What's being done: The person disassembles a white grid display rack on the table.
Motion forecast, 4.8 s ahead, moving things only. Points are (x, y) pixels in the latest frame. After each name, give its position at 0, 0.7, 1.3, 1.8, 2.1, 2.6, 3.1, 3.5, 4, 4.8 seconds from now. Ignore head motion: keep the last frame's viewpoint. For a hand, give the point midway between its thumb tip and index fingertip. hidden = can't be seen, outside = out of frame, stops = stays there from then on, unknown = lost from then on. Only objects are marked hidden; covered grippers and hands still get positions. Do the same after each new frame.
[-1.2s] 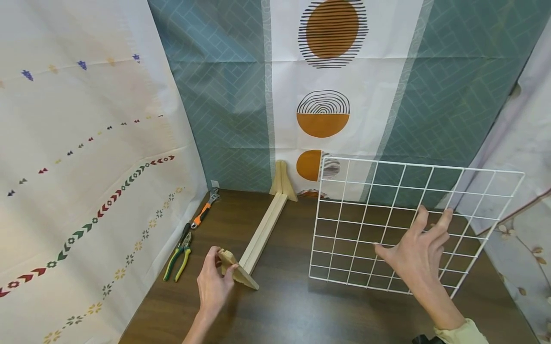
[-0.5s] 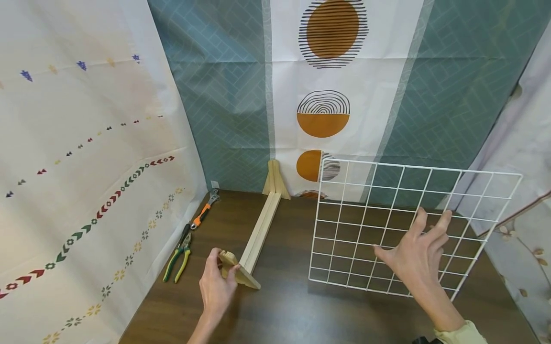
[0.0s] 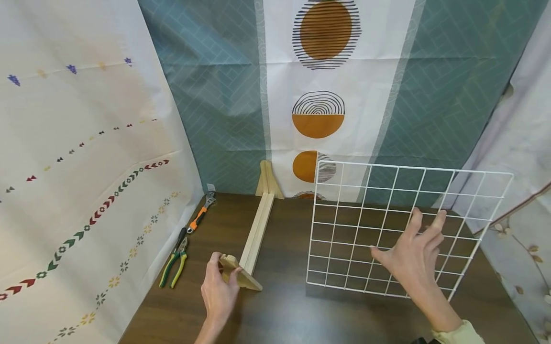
white wire grid panel: (393, 229) (380, 235) (359, 237) (350, 240) (349, 243) (345, 246) (339, 247) (337, 247) (334, 247) (330, 247)
right hand: (392, 231) (383, 230) (357, 227) (348, 230) (346, 232) (342, 233) (338, 233) (334, 234) (332, 234) (328, 236)

